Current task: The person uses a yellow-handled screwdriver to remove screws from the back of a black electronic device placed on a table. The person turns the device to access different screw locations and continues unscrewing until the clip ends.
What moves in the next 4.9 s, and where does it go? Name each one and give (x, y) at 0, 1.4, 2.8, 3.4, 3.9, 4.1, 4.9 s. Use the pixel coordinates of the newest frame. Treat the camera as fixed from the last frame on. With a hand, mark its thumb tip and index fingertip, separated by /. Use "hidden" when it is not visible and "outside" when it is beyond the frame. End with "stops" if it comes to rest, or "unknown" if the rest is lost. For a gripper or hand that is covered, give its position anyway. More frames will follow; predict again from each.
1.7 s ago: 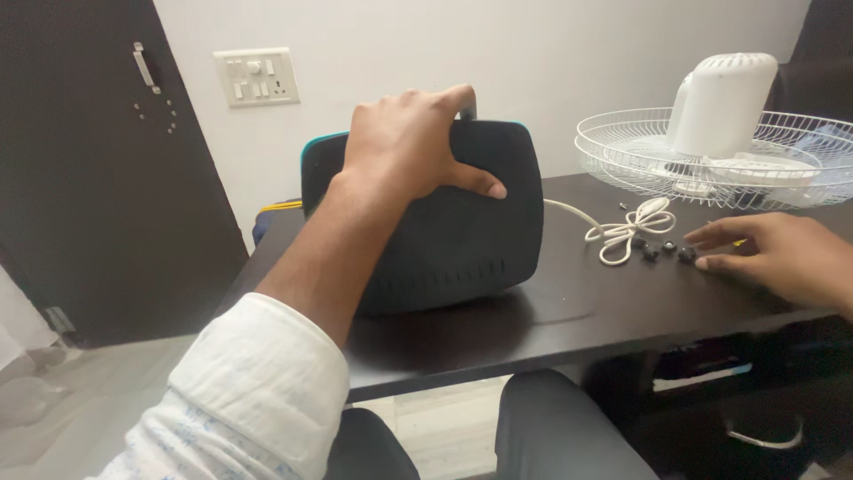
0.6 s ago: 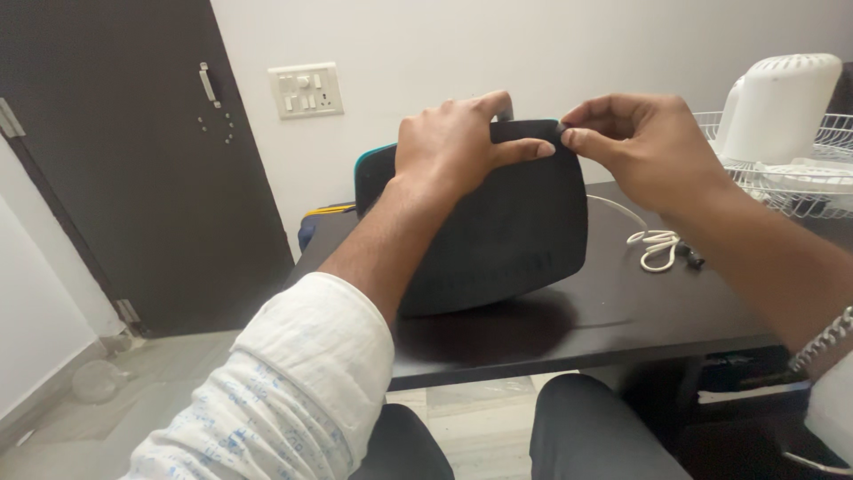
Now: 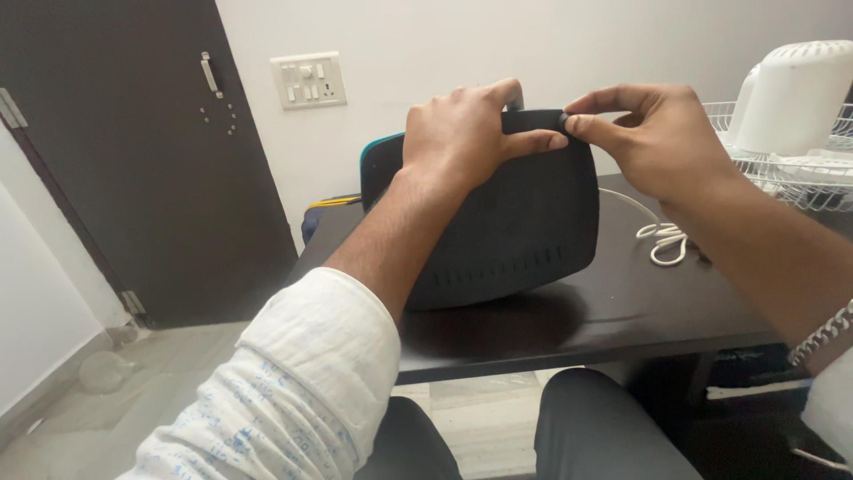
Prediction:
yellow-handled screwdriver: hidden hidden (741, 136) (638, 128) (638, 130) (634, 128) (609, 110)
left hand: (565, 153)/(509, 111) (551, 128)/(547, 105) (564, 127)/(558, 104) (563, 131)/(557, 104) stops
right hand: (575, 127)/(572, 119) (569, 114)/(580, 115) (721, 154)/(733, 130) (600, 129)/(637, 111) (599, 133)/(637, 116) (589, 139)/(626, 113) (576, 126)/(609, 77)

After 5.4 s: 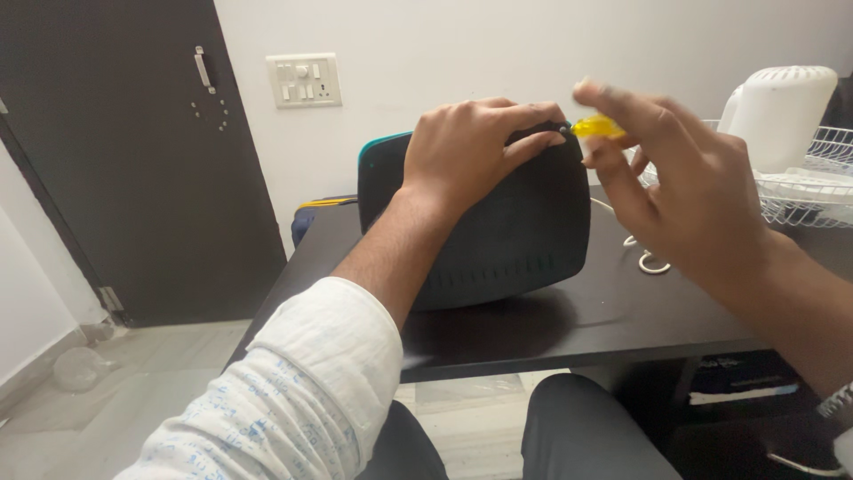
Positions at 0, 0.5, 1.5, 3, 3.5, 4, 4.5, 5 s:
right hand: (588, 148)/(593, 88) (622, 142)/(606, 102) (598, 153)/(598, 111) (589, 165)/(580, 155) (571, 172)/(577, 155) (581, 152)/(580, 125) (585, 151)/(589, 109) (581, 158)/(597, 120)

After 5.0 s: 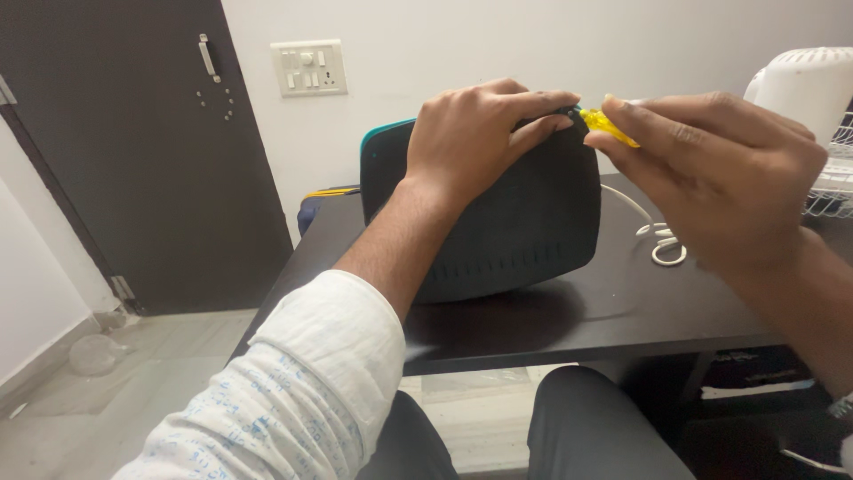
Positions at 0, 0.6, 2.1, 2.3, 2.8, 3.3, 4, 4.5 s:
yellow-handled screwdriver: (604, 124) (613, 123) (622, 127) (623, 126) (620, 108) (633, 102) (604, 126) (593, 135)
right hand: (593, 145)/(611, 104) (609, 152)/(629, 106) (618, 154)/(648, 114) (615, 150)/(644, 100) (631, 121)/(631, 66) (654, 113)/(659, 30) (642, 152)/(617, 141) (628, 182)/(619, 194)

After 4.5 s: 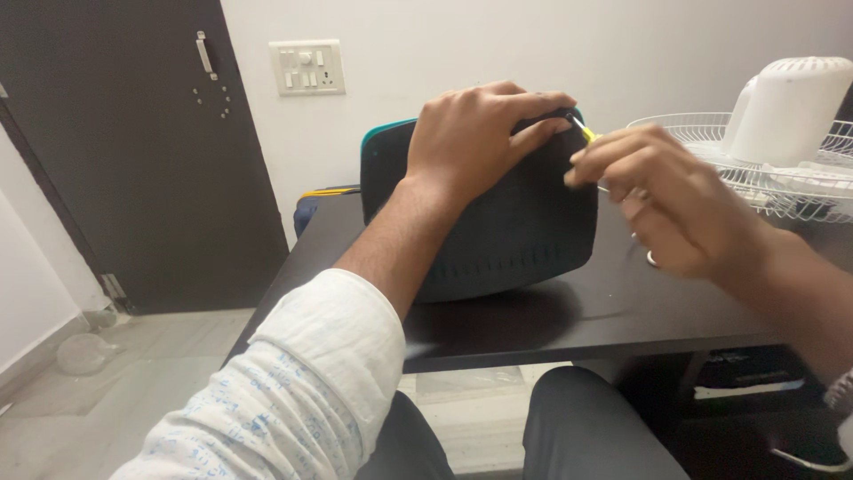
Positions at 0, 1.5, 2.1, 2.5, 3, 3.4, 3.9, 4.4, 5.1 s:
yellow-handled screwdriver: (592, 139) (595, 123) (594, 125) (593, 126) (592, 128) (595, 125) (604, 118) (613, 101) (597, 134)
right hand: (625, 185)/(616, 197) (604, 129)/(584, 119) (589, 144)/(578, 131) (571, 134)/(578, 111) (597, 162)/(598, 147) (600, 153)/(605, 129) (612, 129)/(633, 113) (604, 117)/(609, 95) (595, 142)/(600, 121)

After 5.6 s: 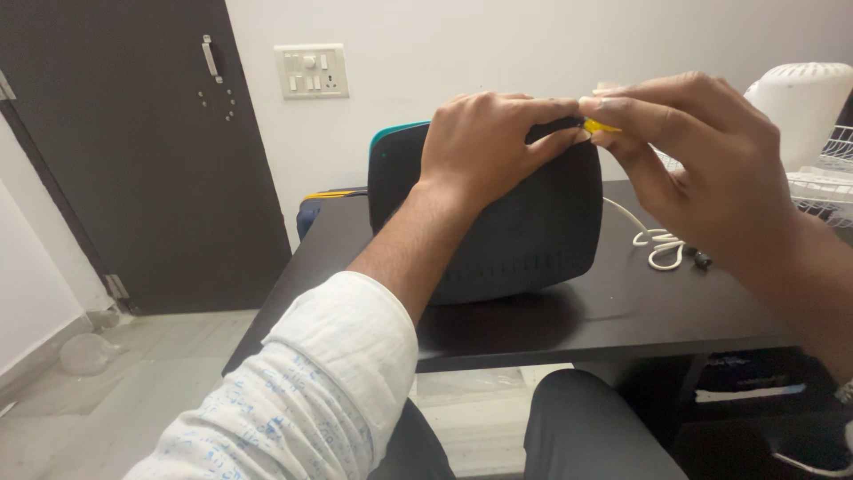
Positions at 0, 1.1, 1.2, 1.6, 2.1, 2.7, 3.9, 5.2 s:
yellow-handled screwdriver: (600, 127) (611, 162) (614, 165) (607, 161) (610, 139) (615, 138) (634, 129) (633, 122)
right hand: (595, 137)/(591, 104) (598, 186)/(609, 166) (605, 179)/(605, 152) (605, 187)/(597, 132) (615, 168)/(614, 148) (622, 144)/(626, 126) (625, 145)/(640, 94) (620, 133)/(650, 98)

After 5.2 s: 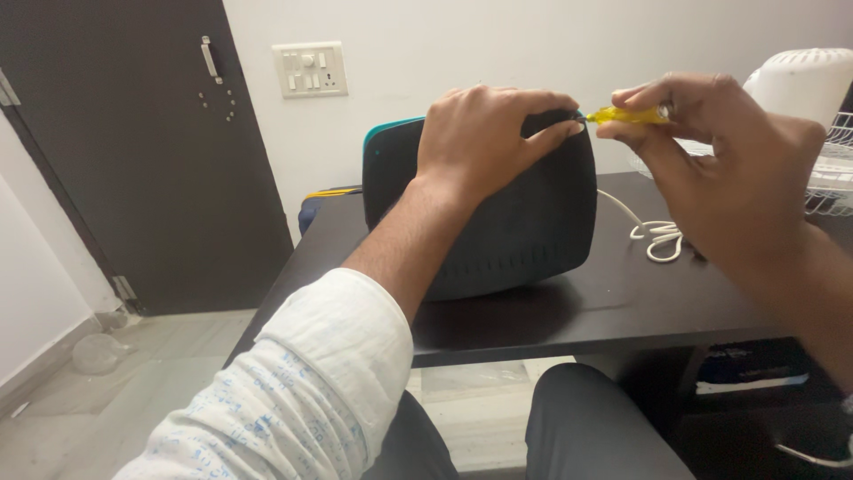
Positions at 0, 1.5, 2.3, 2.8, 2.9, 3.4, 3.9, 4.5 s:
black fan base with teal trim: (481, 204) (490, 205) (489, 199) (494, 193) (493, 191) (508, 183) (532, 192) (524, 188)
yellow-handled screwdriver: (622, 116) (613, 138) (802, 165) (770, 237) (772, 237) (711, 210) (633, 175) (665, 162)
small black rubber foot with screw: (577, 116) hidden (581, 113) (583, 103) (582, 100) (589, 97) (615, 106) (603, 98)
small black rubber foot with screw: hidden hidden (732, 251) (729, 247) (729, 247) (724, 192) (585, 177) (614, 159)
left hand: (576, 133)/(565, 106) (593, 140)/(586, 108) (583, 124)/(585, 103) (586, 113)/(576, 91) (585, 114)/(574, 86) (396, 159)/(344, 105) (465, 292)/(410, 173) (431, 266)/(405, 173)
right hand: (610, 127)/(639, 91) (590, 161)/(633, 118) (752, 170)/(750, 163) (729, 251)/(740, 250) (729, 252)/(733, 246) (719, 196)/(719, 196) (598, 190)/(603, 180) (626, 174)/(635, 163)

